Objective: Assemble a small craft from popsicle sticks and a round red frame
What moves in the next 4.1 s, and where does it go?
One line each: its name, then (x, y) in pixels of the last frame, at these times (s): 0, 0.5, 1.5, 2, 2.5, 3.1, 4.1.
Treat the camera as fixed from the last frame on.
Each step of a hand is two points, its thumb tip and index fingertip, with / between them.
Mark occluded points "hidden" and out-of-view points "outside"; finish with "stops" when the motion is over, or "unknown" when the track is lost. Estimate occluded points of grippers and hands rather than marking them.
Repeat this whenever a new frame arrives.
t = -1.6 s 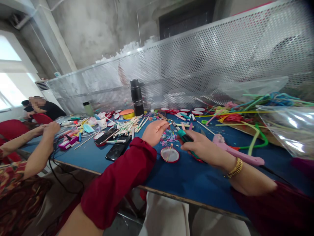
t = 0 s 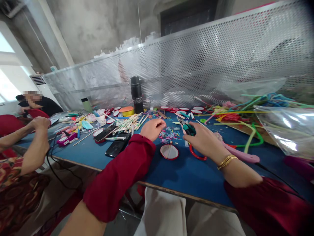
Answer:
teal and black lighter: (189, 129) (186, 135) stops
small thin craft stick: (161, 125) (163, 120) (168, 122) stops
left hand: (165, 125)/(165, 128) (165, 121)/(166, 122) (168, 123)/(169, 124) (170, 123)/(169, 124) (173, 125)/(169, 127) (168, 123)/(169, 125) (171, 124)/(169, 126)
right hand: (184, 134)/(186, 123) (181, 139)/(176, 127) (181, 139)/(177, 126) (180, 139)/(177, 126) (180, 138)/(177, 129) (181, 138)/(177, 125) (181, 138)/(177, 129)

